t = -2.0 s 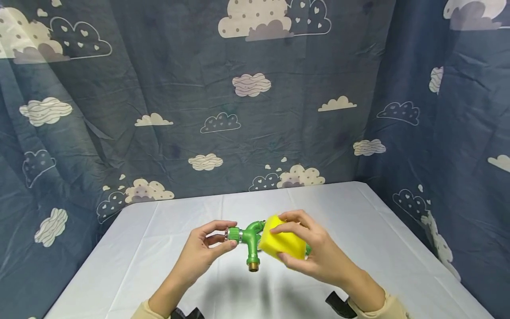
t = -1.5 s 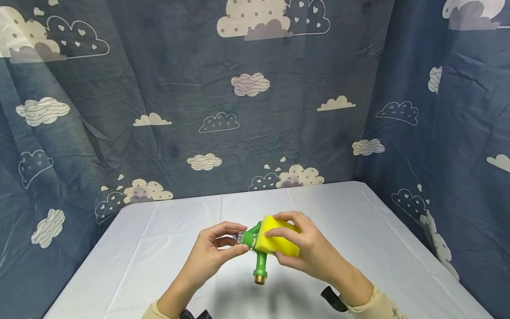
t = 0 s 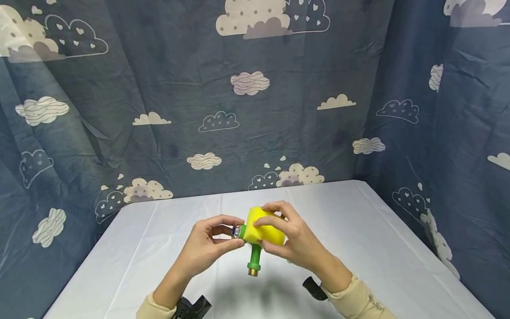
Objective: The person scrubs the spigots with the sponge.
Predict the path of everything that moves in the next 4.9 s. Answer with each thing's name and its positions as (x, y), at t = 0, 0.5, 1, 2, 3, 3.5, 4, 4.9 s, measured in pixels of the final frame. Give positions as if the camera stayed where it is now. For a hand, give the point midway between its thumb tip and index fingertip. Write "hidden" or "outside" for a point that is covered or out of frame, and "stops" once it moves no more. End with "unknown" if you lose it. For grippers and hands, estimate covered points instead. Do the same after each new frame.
green spigot: (252, 245) (254, 244) (249, 217) (252, 240) (255, 229) (242, 212) (240, 211) (242, 221)
yellow sponge: (265, 228) (274, 226) (275, 225) (267, 223) (279, 238) (269, 229) (267, 224) (264, 222)
left hand: (252, 232) (247, 237) (240, 218) (254, 233) (245, 227) (236, 216) (237, 217) (245, 224)
right hand: (266, 231) (276, 216) (277, 210) (269, 229) (277, 220) (271, 224) (268, 227) (266, 227)

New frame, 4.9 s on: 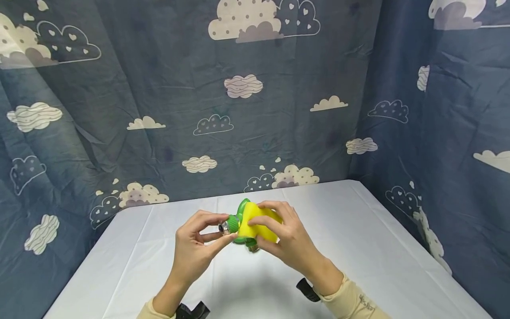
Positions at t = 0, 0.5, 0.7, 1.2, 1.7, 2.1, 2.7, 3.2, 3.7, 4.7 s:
green spigot: (237, 222) (244, 221) (240, 216) (235, 212) (225, 205) (238, 229) (246, 254) (246, 257) (254, 249) (233, 220)
yellow sponge: (259, 223) (265, 229) (258, 242) (260, 237) (269, 225) (258, 226) (254, 230) (254, 232) (270, 227) (256, 232)
left hand: (240, 226) (234, 223) (230, 220) (229, 223) (221, 211) (244, 228) (247, 234) (250, 237) (244, 245) (245, 221)
right hand: (261, 228) (263, 218) (262, 225) (266, 216) (272, 221) (261, 230) (258, 234) (259, 236) (274, 218) (262, 226)

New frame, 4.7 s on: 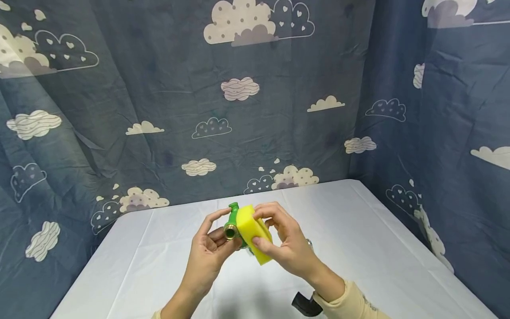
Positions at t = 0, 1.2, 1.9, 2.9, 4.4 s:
green spigot: (232, 222) (224, 237) (228, 228) (229, 220) (234, 229)
yellow sponge: (254, 234) (251, 242) (254, 230) hidden (270, 218)
right hand: (260, 227) (253, 247) (260, 231) unknown

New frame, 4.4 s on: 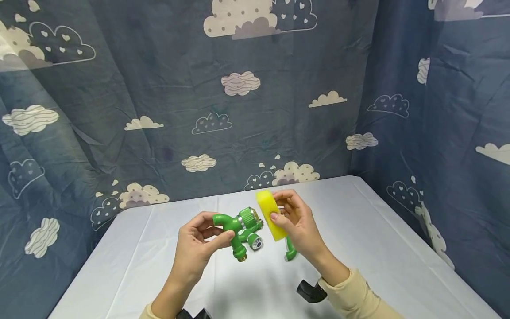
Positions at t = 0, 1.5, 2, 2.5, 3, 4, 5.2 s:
green spigot: (235, 226) (231, 225) (231, 227) (229, 229) (227, 228) (240, 237) (231, 219)
yellow sponge: (272, 215) (260, 238) (258, 240) (261, 231) (265, 225) (267, 222) (255, 234)
left hand: (240, 228) (235, 225) (238, 229) (242, 224) (240, 222) (243, 223) (230, 221)
right hand: (276, 208) (262, 227) (262, 236) (265, 227) (267, 224) (272, 209) (257, 228)

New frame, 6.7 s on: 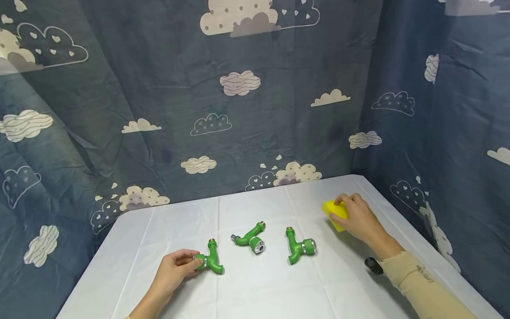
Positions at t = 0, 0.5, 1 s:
green spigot: (211, 261) (209, 270) (209, 274)
yellow sponge: (335, 214) (341, 222) (341, 225)
right hand: (339, 209) (344, 215) (344, 218)

